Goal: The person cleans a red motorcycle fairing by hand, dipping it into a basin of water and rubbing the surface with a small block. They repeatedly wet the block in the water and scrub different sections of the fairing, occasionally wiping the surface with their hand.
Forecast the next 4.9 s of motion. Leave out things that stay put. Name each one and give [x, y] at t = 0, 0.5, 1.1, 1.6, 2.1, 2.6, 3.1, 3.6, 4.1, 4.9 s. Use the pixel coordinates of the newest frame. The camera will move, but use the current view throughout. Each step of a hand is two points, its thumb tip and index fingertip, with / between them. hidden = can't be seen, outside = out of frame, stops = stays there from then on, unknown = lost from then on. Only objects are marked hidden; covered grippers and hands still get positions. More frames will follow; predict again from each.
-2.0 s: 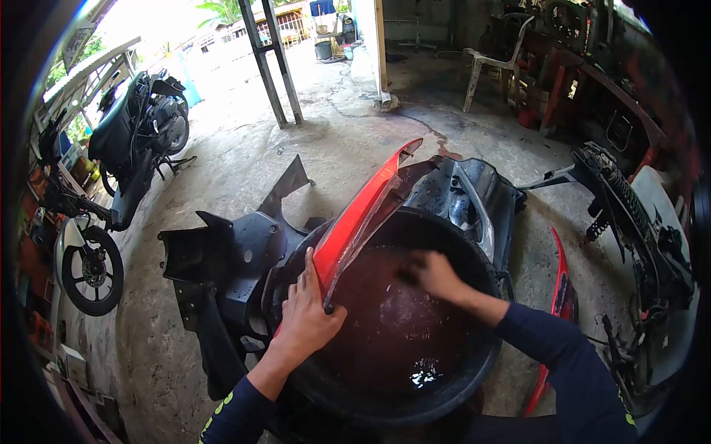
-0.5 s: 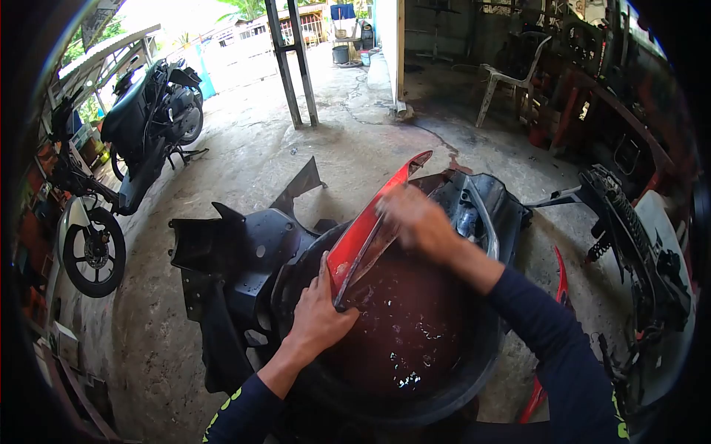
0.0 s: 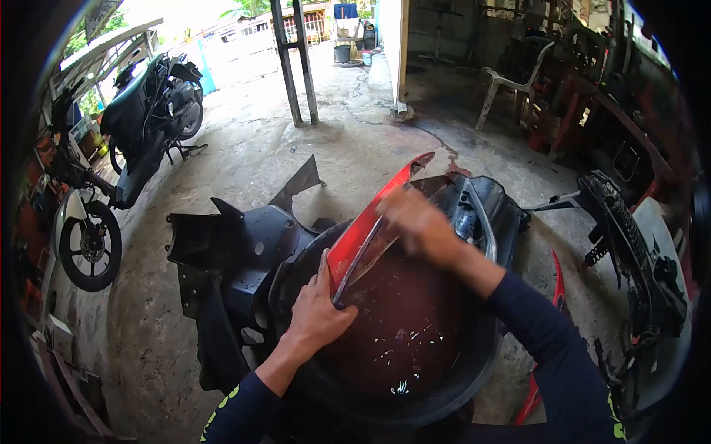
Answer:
red motorcycle fairing: [355, 242] [364, 232] [364, 248] [370, 239] [368, 239] [371, 241] [372, 248] [366, 247] [372, 251] [373, 245]
left hand: [351, 303]/[320, 245] [357, 302]/[327, 243] [361, 314]/[335, 247] [365, 294]/[347, 227] [368, 298]/[345, 229] [366, 303]/[345, 241] [366, 310]/[343, 246] [362, 311]/[342, 249] [362, 320]/[342, 256] [358, 317]/[345, 277]
right hand: [403, 228]/[380, 203] [376, 277]/[349, 260] [396, 249]/[380, 225] [401, 253]/[385, 224] [398, 268]/[379, 242] [386, 297]/[366, 273] [378, 322]/[355, 305] [403, 252]/[384, 228] [426, 220]/[415, 206] [419, 227]/[405, 211]

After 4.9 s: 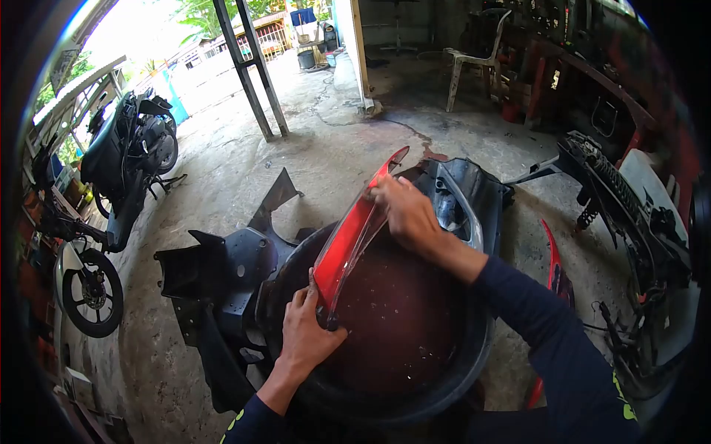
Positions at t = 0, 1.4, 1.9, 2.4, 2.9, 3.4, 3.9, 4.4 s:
red motorcycle fairing: [341, 251] [329, 250] [326, 253] [342, 253] [345, 248] [349, 252] stops
small dark sanding block: hidden hidden hidden hidden [359, 235] [367, 228] [370, 225] [373, 223]
left hand: [338, 324]/[320, 287] [341, 306]/[321, 262] [342, 312]/[324, 268] [347, 321]/[327, 278] [350, 325]/[331, 287] [353, 329]/[332, 288] [358, 330]/[334, 283] [356, 330]/[335, 290]
right hand: [383, 226]/[366, 212] [359, 253]/[340, 229] [351, 275]/[333, 254] [373, 257]/[355, 246] [374, 247]/[364, 227] [378, 238]/[377, 208] [379, 234]/[380, 210] [382, 233]/[383, 213]

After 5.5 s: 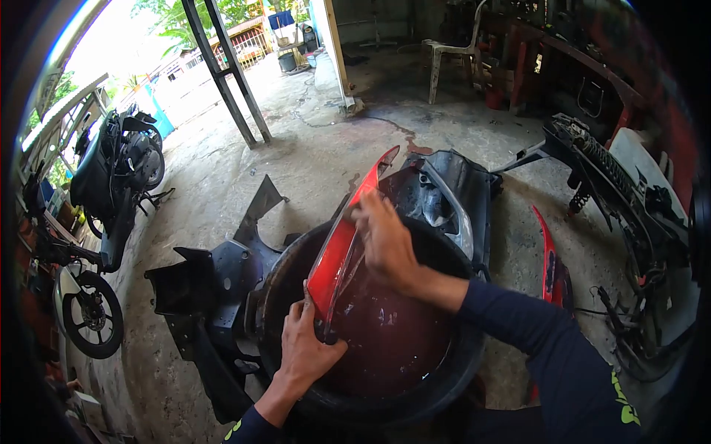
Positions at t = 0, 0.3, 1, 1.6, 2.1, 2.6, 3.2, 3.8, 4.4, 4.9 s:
red motorcycle fairing: [333, 258] [329, 257] [326, 253] [332, 257] [327, 261] [325, 261] [309, 258] [321, 262] [315, 257] [324, 255]
small dark sanding block: [352, 213] [341, 240] [375, 169] [387, 246] [368, 291] [379, 272] hidden hidden hidden hidden
left hand: [339, 338]/[313, 292] [337, 337]/[312, 292] [330, 337]/[302, 285] [327, 340]/[297, 285] [327, 340]/[297, 290] [323, 339]/[293, 280] [305, 322]/[296, 268] [319, 320]/[292, 260] [323, 319]/[286, 261] [326, 314]/[294, 253]
right hand: [365, 216]/[362, 195] [356, 244]/[348, 234] [391, 173]/[388, 159] [385, 242]/[385, 191] [369, 291]/[356, 244] [382, 266]/[369, 220] [407, 321]/[408, 310] [347, 316]/[315, 297] [336, 316]/[311, 293] [341, 320]/[321, 302]

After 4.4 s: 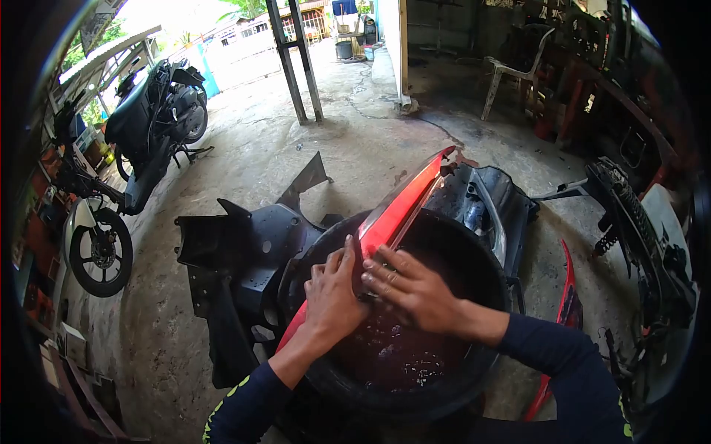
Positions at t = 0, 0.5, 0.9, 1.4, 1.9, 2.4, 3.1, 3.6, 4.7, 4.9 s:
small dark sanding block: hidden hidden [426, 292] [404, 316] [417, 278] hidden hidden hidden hidden hidden
left hand: [368, 299]/[345, 234] [372, 294]/[356, 229] [356, 287]/[343, 222] [368, 280]/[353, 215] [364, 279]/[353, 210] [373, 292]/[358, 225] stops
right hand: [387, 297]/[369, 269] [392, 302]/[379, 280] [429, 291]/[420, 257] [402, 311]/[380, 269] [420, 280]/[397, 237] [412, 290]/[391, 266] [415, 274]/[397, 247] [414, 271]/[400, 245] [410, 267]/[400, 245] [410, 275]/[393, 254]

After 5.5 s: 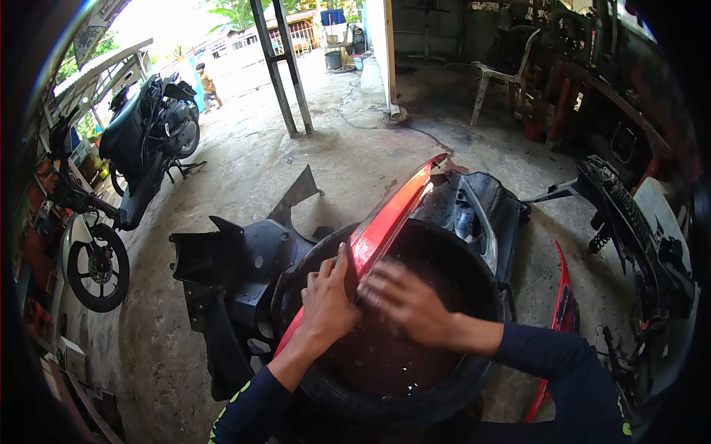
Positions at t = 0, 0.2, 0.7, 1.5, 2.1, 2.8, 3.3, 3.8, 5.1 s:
left hand: [361, 304]/[338, 243] [361, 308]/[335, 247] [360, 318]/[337, 258] [356, 317]/[332, 257] [356, 313]/[329, 255] [357, 315]/[329, 256] [358, 314]/[329, 256] [357, 317]/[329, 258] [355, 306]/[327, 249]
right hand: [386, 305]/[368, 281] [409, 245]/[399, 220] [416, 241]/[403, 215] [411, 218]/[403, 198] [388, 215]/[388, 192] [389, 206]/[394, 185] [386, 217]/[388, 197] [399, 205]/[403, 185] [380, 319]/[359, 280]

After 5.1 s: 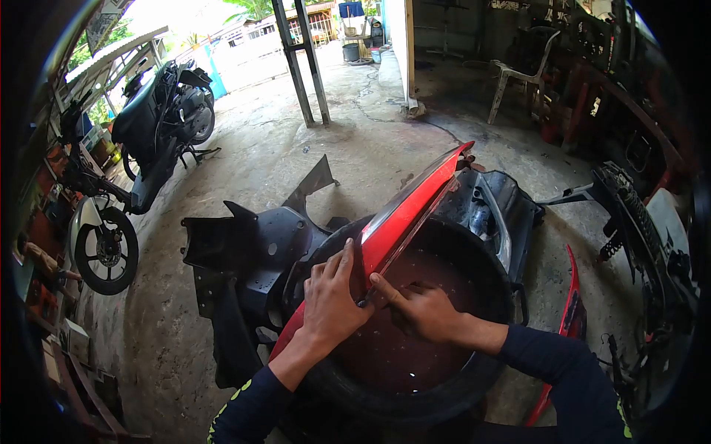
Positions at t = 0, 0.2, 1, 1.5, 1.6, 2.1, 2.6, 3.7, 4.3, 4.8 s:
red motorcycle fairing: [383, 239] [381, 239] [376, 237] [371, 239] [365, 240] [364, 235] [363, 236] [366, 241] [372, 254] [372, 259]
small dark sanding block: hidden hidden [408, 300] [434, 276] [441, 270] [440, 271] [438, 272] [428, 282] [437, 260] [443, 245]
left hand: [370, 298]/[346, 239] [369, 295]/[347, 235] [354, 288]/[369, 239] [345, 286]/[366, 245] [340, 286]/[360, 246] [326, 280]/[346, 248] [328, 279]/[354, 244] [338, 280]/[358, 244] [354, 306]/[373, 257] [363, 295]/[391, 247]
right hand: [394, 313]/[376, 272] [397, 313]/[370, 279] [409, 303]/[393, 273] [437, 273]/[422, 242] [443, 263]/[432, 231] [460, 251]/[459, 212] [441, 266]/[437, 223] [429, 280]/[422, 240] [452, 262]/[448, 244] [448, 265]/[441, 249]

